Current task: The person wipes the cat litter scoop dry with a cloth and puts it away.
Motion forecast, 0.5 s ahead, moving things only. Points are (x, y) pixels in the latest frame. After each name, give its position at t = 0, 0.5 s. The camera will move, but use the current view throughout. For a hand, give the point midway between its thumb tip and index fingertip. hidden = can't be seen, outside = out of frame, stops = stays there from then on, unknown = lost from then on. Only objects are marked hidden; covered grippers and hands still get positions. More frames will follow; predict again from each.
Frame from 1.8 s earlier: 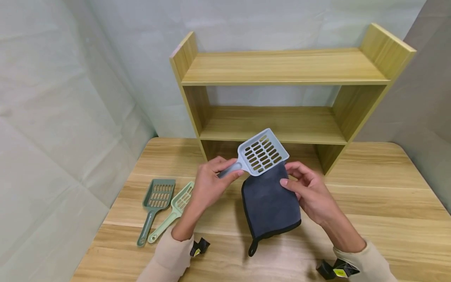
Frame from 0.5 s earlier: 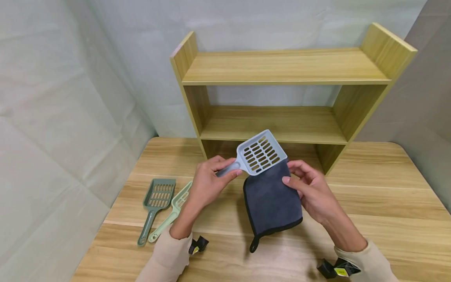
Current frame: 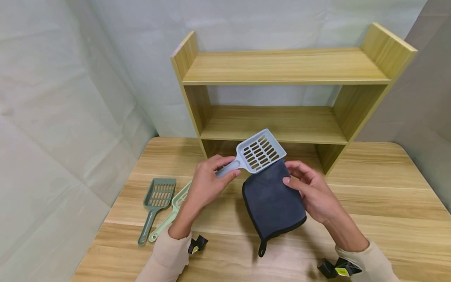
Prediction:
light blue litter scoop: (254, 155) (244, 151)
dark navy folded cloth: (273, 201) (285, 204)
left hand: (231, 166) (219, 164)

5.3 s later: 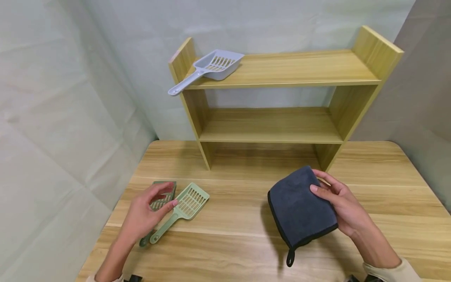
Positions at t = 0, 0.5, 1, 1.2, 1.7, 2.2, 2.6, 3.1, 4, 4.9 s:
dark navy folded cloth: (302, 207) (301, 207) (300, 207) (301, 207) (302, 210) (304, 215) (300, 219) (295, 217) (294, 205) (285, 210)
light green litter scoop: (185, 206) (185, 206) (186, 205) (187, 206) (198, 197) (223, 188) (243, 185) (265, 187) (263, 187) (264, 192)
left hand: (167, 193) (164, 213) (166, 221) (166, 220) (173, 209) (200, 196) (222, 191) (246, 192) (245, 191) (254, 195)
right hand: (303, 180) (302, 181) (301, 182) (302, 182) (302, 181) (299, 182) (293, 185) (284, 185) (286, 179) (271, 185)

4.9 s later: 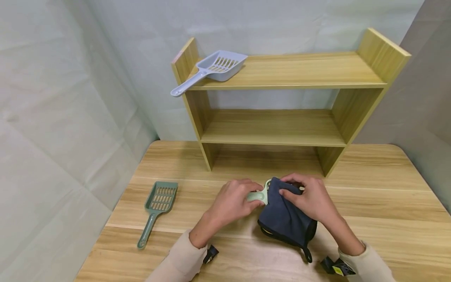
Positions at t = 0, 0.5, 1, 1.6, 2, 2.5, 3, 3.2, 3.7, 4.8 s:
right hand: (273, 187) (283, 184) (282, 185) (273, 188) (279, 187) (284, 183) (277, 188) (274, 189) (278, 187) (273, 189)

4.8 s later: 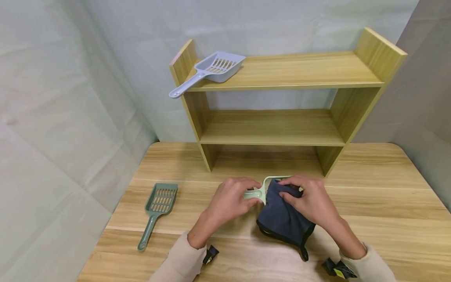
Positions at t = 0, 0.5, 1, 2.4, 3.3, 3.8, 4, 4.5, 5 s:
dark navy folded cloth: (285, 214) (288, 211) (285, 213) (300, 193) (295, 193) (296, 195) (291, 197) (284, 197) (295, 190)
light green litter scoop: (264, 193) (264, 188) (265, 190) (250, 174) (261, 181) (263, 181) (267, 181) (268, 181) (256, 176)
left hand: (254, 195) (246, 192) (249, 193) (229, 179) (237, 185) (239, 184) (242, 186) (243, 185) (232, 181)
right hand: (272, 189) (278, 188) (274, 190) (297, 172) (291, 168) (292, 168) (288, 169) (284, 172) (297, 168)

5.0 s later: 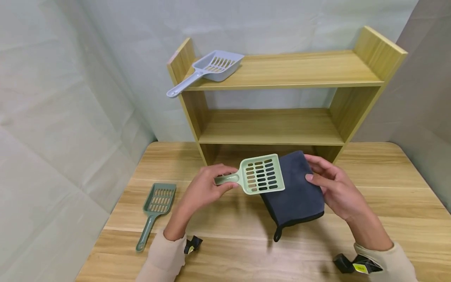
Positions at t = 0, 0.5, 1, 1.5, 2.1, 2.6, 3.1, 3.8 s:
dark navy folded cloth: (294, 190) (296, 190) (287, 195) (283, 197) (296, 194) (285, 197) (282, 202) (286, 203)
light green litter scoop: (255, 175) (258, 176) (266, 180) (266, 179) (258, 174) (264, 175) (265, 175) (260, 171)
left hand: (231, 181) (233, 182) (240, 185) (241, 185) (234, 181) (240, 182) (241, 182) (237, 179)
right hand: (296, 168) (297, 167) (289, 171) (285, 173) (297, 169) (287, 172) (284, 176) (287, 176)

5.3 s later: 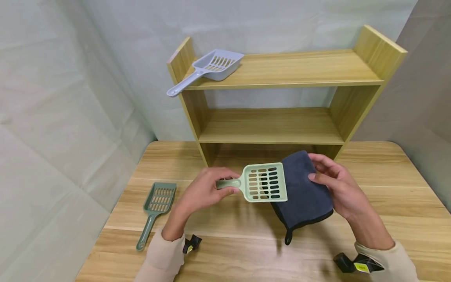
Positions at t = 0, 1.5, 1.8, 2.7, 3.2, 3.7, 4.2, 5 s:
dark navy folded cloth: (302, 190) (291, 195) (298, 194) (295, 206) (299, 205) (299, 203) (298, 206) (284, 200)
light green litter scoop: (257, 183) (268, 196) (262, 192) (264, 200) (262, 199) (259, 196) (253, 181) (256, 167)
left hand: (233, 187) (243, 196) (238, 193) (240, 199) (238, 198) (236, 195) (231, 186) (234, 176)
right hand: (301, 168) (284, 176) (290, 174) (282, 181) (286, 178) stops

